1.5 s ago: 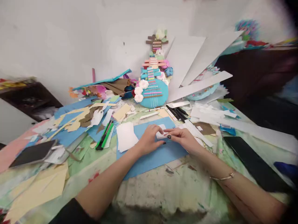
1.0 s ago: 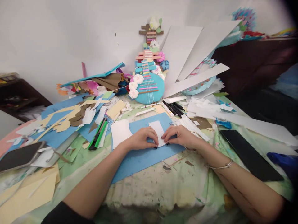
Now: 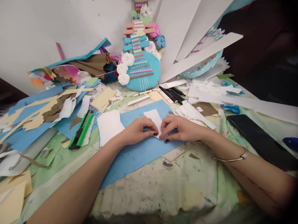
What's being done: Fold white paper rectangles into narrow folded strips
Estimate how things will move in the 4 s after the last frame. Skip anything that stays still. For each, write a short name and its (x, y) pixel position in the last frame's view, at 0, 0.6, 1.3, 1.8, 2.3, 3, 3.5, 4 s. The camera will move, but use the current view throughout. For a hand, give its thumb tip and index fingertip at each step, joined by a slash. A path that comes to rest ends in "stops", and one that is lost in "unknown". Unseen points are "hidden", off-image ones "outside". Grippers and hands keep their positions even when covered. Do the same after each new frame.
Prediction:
left hand: (157, 133)/(159, 136) (156, 132)/(157, 135) (159, 144)/(158, 142) (165, 172)/(161, 141) (165, 173)/(161, 141) (164, 170)/(161, 140) (164, 170)/(161, 141) (165, 170)/(162, 139)
right hand: (165, 140)/(161, 141) (167, 140)/(161, 142) (171, 135)/(166, 137) (167, 133)/(164, 136) (164, 131)/(162, 134) (161, 131)/(161, 133) stops

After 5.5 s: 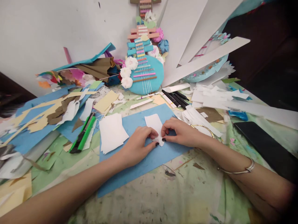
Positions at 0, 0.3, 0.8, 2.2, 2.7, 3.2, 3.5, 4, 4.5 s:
left hand: (156, 142)/(158, 138) (157, 141)/(158, 142) (157, 140)/(157, 140) (154, 152)/(160, 145) (153, 153)/(161, 145) (156, 142)/(159, 144) (155, 140)/(156, 139) (157, 143)/(157, 138) (157, 145)/(157, 141)

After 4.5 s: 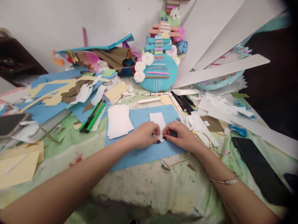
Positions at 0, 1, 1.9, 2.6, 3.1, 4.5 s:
left hand: (158, 141)/(159, 137) (156, 137)/(157, 138) (157, 137)/(157, 135) (155, 150)/(162, 144) (154, 152)/(163, 144) (150, 153)/(160, 149)

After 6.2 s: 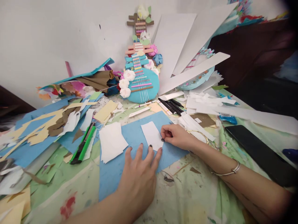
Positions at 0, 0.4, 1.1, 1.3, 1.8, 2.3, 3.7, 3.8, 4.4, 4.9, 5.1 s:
white paper rectangle: (152, 136) (152, 136) (151, 136) (152, 136) (148, 139) (140, 138) (151, 144) (151, 144) (152, 142) stops
left hand: (152, 172)/(162, 150) (153, 174)/(158, 153) (155, 170)/(160, 153) (151, 156)/(152, 154) (135, 135)/(140, 122) (131, 134)/(134, 137) (152, 159)/(154, 160) (151, 159)/(154, 161) (150, 151)/(155, 151) (150, 151)/(152, 149) (151, 151)/(152, 148)
right hand: (167, 139)/(165, 140) (166, 139)/(164, 139) (161, 133)/(159, 130) (153, 132)/(156, 127) (145, 139)/(140, 129) (146, 136)/(142, 131) (163, 151)/(158, 157) (163, 151)/(158, 157) (160, 150)/(157, 153) (161, 149)/(157, 149) (160, 149)/(158, 150)

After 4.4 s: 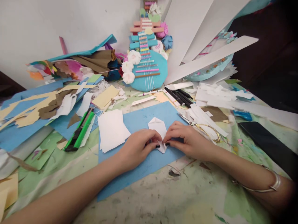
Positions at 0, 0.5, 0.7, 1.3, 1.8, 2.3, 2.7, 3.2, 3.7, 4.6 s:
left hand: (156, 143)/(161, 143) (156, 142)/(158, 141) (156, 143)/(158, 139) (157, 143)/(159, 139) (156, 141)/(156, 139) (152, 160)/(160, 151) (152, 166)/(161, 152) (148, 165)/(163, 151) (146, 163)/(164, 150) (157, 180)/(164, 154)
right hand: (168, 142)/(164, 145) (168, 142)/(164, 141) (167, 141)/(164, 142) (167, 142)/(164, 143) (166, 142)/(162, 146) (166, 142)/(162, 144) (166, 142)/(165, 141) (167, 142)/(165, 141) (167, 141)/(166, 139) (166, 145)/(167, 139)

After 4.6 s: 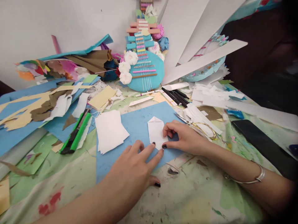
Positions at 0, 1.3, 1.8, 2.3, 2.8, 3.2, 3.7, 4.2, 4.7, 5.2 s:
left hand: (157, 179)/(162, 153) (147, 173)/(152, 149) (155, 178)/(161, 147) (145, 142)/(139, 136) (140, 135)/(147, 117) (142, 134)/(146, 132) (143, 137)/(146, 135) (145, 139)/(147, 142) (144, 141)/(147, 143) (141, 140)/(145, 142)
right hand: (165, 145)/(165, 139) (169, 147)/(166, 156) (170, 147)/(165, 155) (168, 155)/(163, 153) (166, 143)/(160, 145) (167, 149)/(162, 135) (172, 130)/(166, 135) (174, 133)/(166, 133) (175, 134)/(170, 137) (175, 135)/(171, 136)

